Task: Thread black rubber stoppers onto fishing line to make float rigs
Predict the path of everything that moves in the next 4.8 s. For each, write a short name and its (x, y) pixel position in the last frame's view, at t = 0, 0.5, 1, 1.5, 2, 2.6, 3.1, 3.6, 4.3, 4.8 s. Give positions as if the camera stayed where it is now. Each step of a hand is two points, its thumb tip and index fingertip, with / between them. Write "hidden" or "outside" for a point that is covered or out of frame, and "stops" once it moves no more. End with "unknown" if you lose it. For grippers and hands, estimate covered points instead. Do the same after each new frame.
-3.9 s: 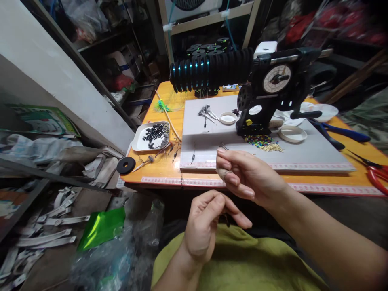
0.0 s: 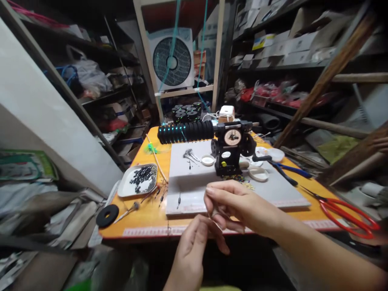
fishing line rig with black stoppers: hidden (207, 265) outside outside (208, 249) (206, 272) outside outside (208, 288) (205, 237)
left hand: (206, 220)/(221, 231) (207, 271)/outside outside outside (207, 238)/(225, 250) (201, 267)/outside (208, 287)/outside outside (205, 272)/(225, 276) (208, 239)/(208, 224)
right hand: (205, 189)/(210, 211) (199, 217)/(208, 239) (203, 218)/(213, 237) (205, 216)/(214, 238) (206, 220)/(203, 234) (199, 212)/(214, 232) (206, 207)/(222, 226) (208, 208)/(224, 227) (208, 206)/(212, 218) (207, 211)/(206, 222)

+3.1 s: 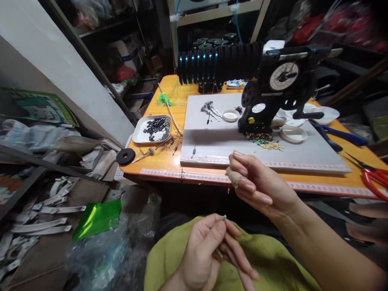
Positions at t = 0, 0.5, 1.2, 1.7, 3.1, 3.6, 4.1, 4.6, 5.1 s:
fishing line rig with black stoppers: (222, 220) (222, 221) (218, 217) (220, 182) (230, 236) (221, 217) (215, 204) (218, 204) (233, 132)
small black float connector on wire: (208, 120) (208, 120) (208, 120) (208, 120) (208, 120) (208, 120) (208, 120) (220, 126) hidden
left hand: (218, 216)/(236, 235) (218, 221)/(235, 243) (215, 207)/(232, 212) (223, 184)/(224, 172) (223, 213)/(232, 231) (215, 213)/(218, 219) (212, 208)/(214, 211) (213, 197)/(220, 190) (236, 132)/(241, 152)
right hand: (231, 154)/(244, 174) (233, 155)/(247, 174) (233, 153)/(234, 166) (230, 159)/(225, 169) (226, 151)/(231, 173) (220, 205)/(223, 211) (224, 177)/(213, 161) (218, 105)/(220, 119) (229, 104)/(228, 129)

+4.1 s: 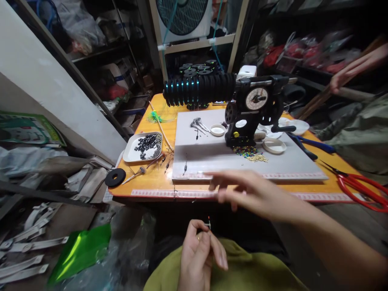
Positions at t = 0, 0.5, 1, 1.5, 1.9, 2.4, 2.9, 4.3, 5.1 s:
fishing line rig with black stoppers: (209, 225) (212, 224) (217, 153) (219, 202) (224, 196) (206, 154) (210, 168) (206, 190) (210, 200)
small black float connector on wire: (197, 137) (209, 141) hidden hidden hidden hidden hidden hidden hidden
left hand: (206, 230)/(209, 233) (207, 217)/(213, 208) (221, 152)/(227, 170) (212, 185)/(229, 205) (218, 180)/(234, 180) (203, 139)/(217, 147) (212, 143)/(219, 162) (206, 190)/(219, 208) (209, 208)/(222, 226)
right hand: (215, 196)/(204, 179) (203, 127)/(206, 138) (210, 130)/(213, 150) (212, 134)/(214, 152) (213, 133)/(209, 150) (217, 114)/(201, 129) (204, 113)/(196, 127) (208, 186)/(204, 186) (211, 182)/(211, 190)

